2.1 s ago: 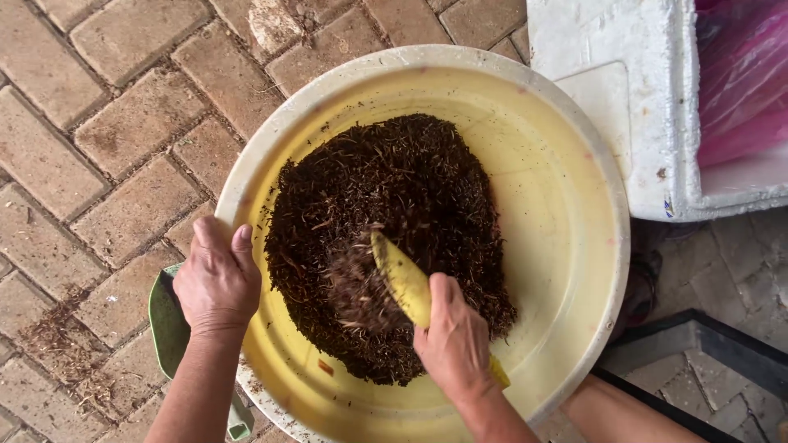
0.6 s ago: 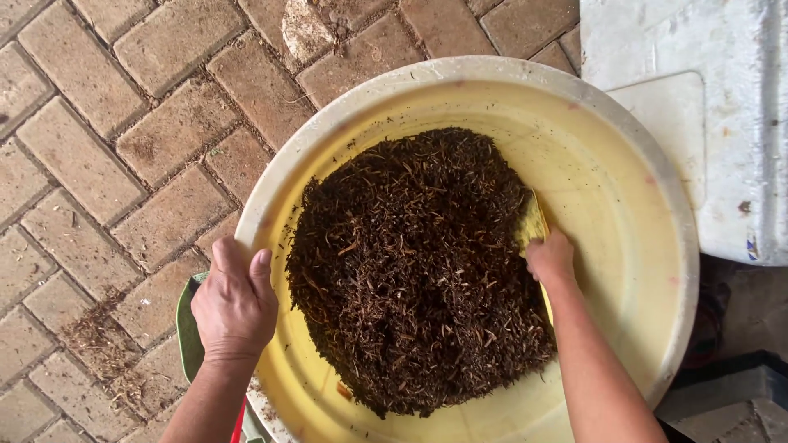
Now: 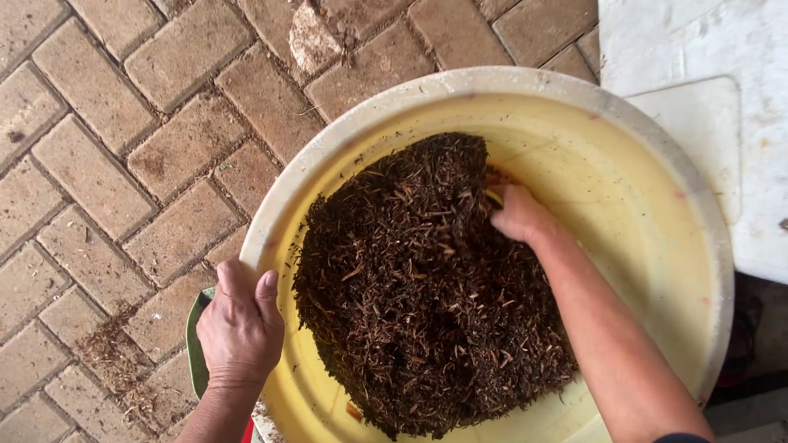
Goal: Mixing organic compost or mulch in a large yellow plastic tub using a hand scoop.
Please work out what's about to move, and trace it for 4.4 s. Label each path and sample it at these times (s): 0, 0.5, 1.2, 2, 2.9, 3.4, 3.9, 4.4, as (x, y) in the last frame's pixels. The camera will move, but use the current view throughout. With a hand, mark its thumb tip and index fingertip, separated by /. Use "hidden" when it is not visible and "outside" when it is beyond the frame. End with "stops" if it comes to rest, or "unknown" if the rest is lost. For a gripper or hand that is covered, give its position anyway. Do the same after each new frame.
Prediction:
yellow plastic hand scoop: (495, 197) (498, 292) (468, 322) (582, 250) (571, 318) (513, 278) (558, 308) (556, 345)
large yellow plastic tub: (485, 283) (468, 298) (465, 301) (468, 295) (463, 294) (461, 287) (468, 285) (464, 290)
right hand: (503, 223)/(494, 205) (506, 317)/(499, 295) (484, 341)/(489, 326) (583, 270)/(596, 256) (574, 330)/(579, 333) (536, 290)/(541, 285) (578, 329)/(582, 325) (560, 359)/(559, 357)

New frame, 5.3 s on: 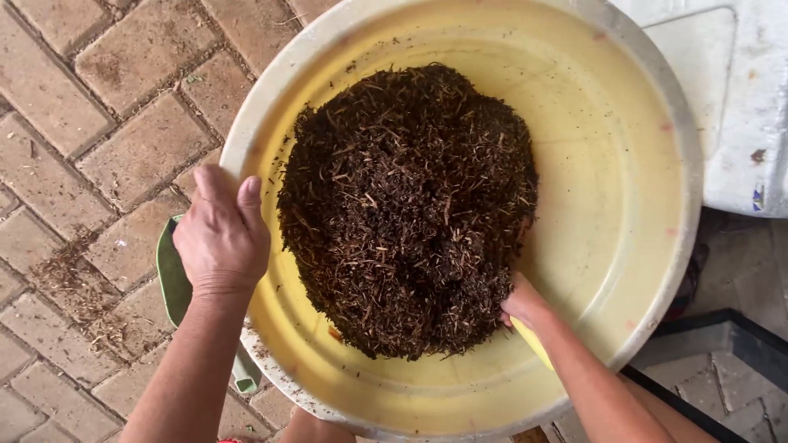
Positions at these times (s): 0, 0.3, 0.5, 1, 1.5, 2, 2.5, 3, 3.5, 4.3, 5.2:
yellow plastic hand scoop: (523, 330) (507, 325) (496, 302) (497, 299) (463, 216) (420, 292) (530, 224) (502, 139) (489, 172) (451, 275) (431, 277)
large yellow plastic tub: (459, 212) (459, 210) (467, 201) (469, 204) (457, 200) (454, 206) (470, 200) (477, 196) (466, 203) (469, 221) (467, 219)
right hand: (499, 294)/(493, 277) (483, 268)/(483, 260) (471, 244)/(470, 235) (461, 236)/(464, 218) (474, 231)/(471, 230) (445, 302)/(448, 286) (529, 236)/(539, 232) (498, 151)/(497, 130) (474, 202)/(467, 202) (476, 298)/(471, 293) (445, 294)/(450, 270)

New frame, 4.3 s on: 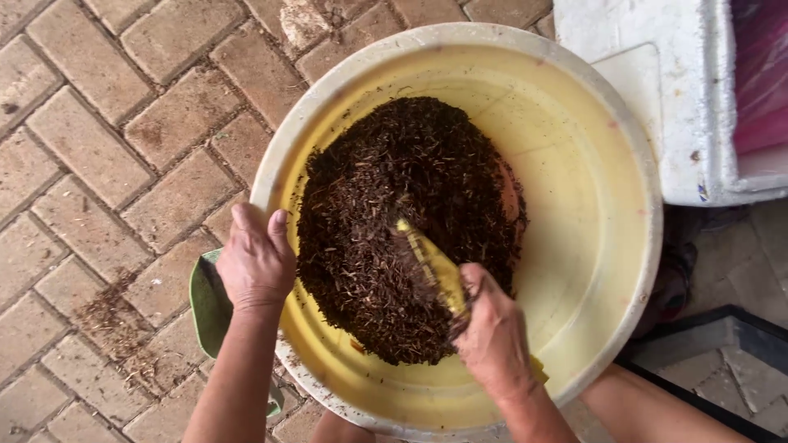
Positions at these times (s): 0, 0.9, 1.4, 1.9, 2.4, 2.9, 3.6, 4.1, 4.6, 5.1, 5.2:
yellow plastic hand scoop: (441, 273) (433, 292) (489, 261) (454, 342) (504, 216) (419, 150) (374, 161) (360, 160) (454, 192) (391, 128) (380, 143)
large yellow plastic tub: (454, 230) (453, 229) (456, 227) (453, 229) (460, 229) (469, 223) (484, 223) (483, 228) (478, 226) (464, 205) (469, 211)
right hand: (464, 291)/(458, 285) (447, 306)/(450, 285) (504, 272)/(506, 260) (497, 345)/(460, 327) (518, 237)/(515, 223) (433, 139)/(434, 147) (399, 155)/(400, 153) (387, 154)/(394, 155) (458, 184)/(460, 185) (413, 125)/(409, 131) (406, 138)/(401, 140)

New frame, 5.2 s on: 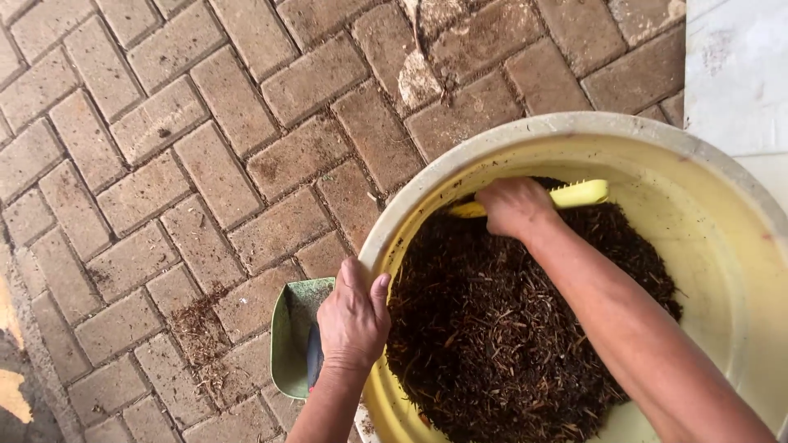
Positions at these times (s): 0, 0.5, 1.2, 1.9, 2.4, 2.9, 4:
yellow plastic hand scoop: (478, 208) (562, 264) (454, 236) (617, 242) (496, 243) (601, 237) (524, 313)
large yellow plastic tub: (579, 315) (572, 319) (553, 299) (566, 315) (564, 309) (557, 309) (560, 302)
left hand: (383, 272)/(358, 272) (379, 271)/(355, 272) (379, 267)/(356, 268) (376, 269)/(352, 270) (375, 269)/(352, 272) (372, 269)/(350, 270) (373, 260)/(350, 264)
right hand: (507, 209)/(500, 209) (585, 264)/(570, 255) (468, 247)/(450, 239) (647, 256)/(646, 244) (522, 257)/(505, 249) (624, 256)/(620, 246) (557, 308)/(532, 309)

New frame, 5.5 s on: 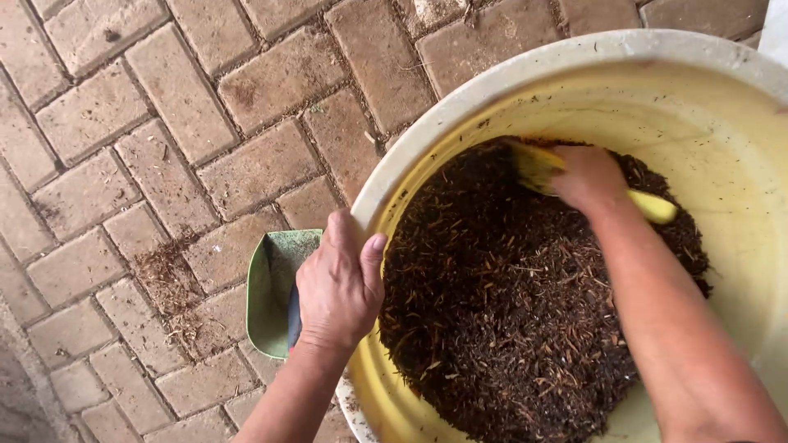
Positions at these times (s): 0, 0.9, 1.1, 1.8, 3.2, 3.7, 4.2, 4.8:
yellow plastic hand scoop: (545, 166) (564, 332) (602, 375) (539, 431) (514, 293) (450, 390) (525, 291) (439, 258)
large yellow plastic tub: (597, 265) (621, 305) (616, 307) (598, 312) (598, 316) (587, 312) (588, 299) (600, 303)
left hand: (379, 232)/(352, 231) (380, 229)/(347, 233) (380, 230)/(347, 235) (378, 226)/(345, 230) (377, 228)/(344, 231) (376, 224)/(343, 227) stops
right hand: (545, 181)/(549, 159) (602, 336)/(575, 322) (645, 388)/(617, 359) (582, 435)/(565, 415) (522, 318)/(533, 290) (494, 401)/(480, 375) (539, 316)/(548, 293) (479, 262)/(460, 252)

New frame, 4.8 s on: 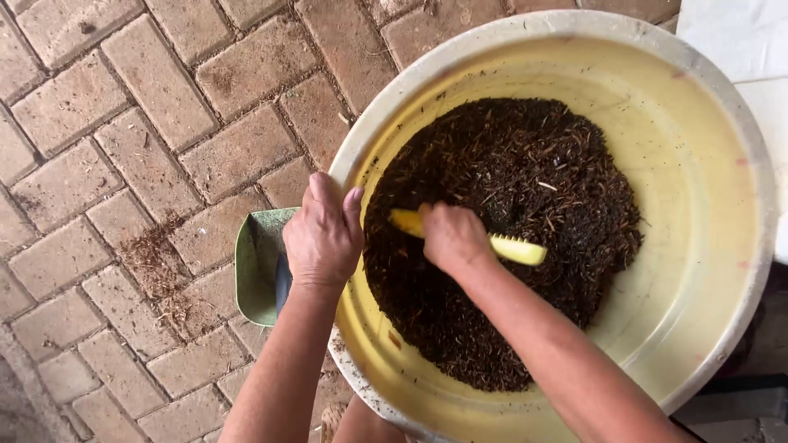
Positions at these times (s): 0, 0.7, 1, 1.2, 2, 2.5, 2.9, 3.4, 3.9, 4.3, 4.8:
yellow plastic hand scoop: (419, 224) (414, 243) (475, 296) (486, 198) (536, 187) (548, 217) (510, 197) (535, 190) (470, 211) (544, 208) (499, 258)
large yellow plastic tub: (550, 234) (552, 233) (549, 233) (542, 232) (548, 229) (550, 228) (552, 229) (548, 229) (544, 226) stops
right hand: (454, 223)/(436, 217) (441, 250)/(427, 247) (499, 292)/(489, 292) (500, 204)/(503, 204) (582, 223)/(574, 178) (567, 218)/(569, 198) (540, 156)/(549, 161) (556, 137)/(561, 161) (478, 161)/(487, 179) (584, 168)/(580, 199) (500, 214)/(511, 233)

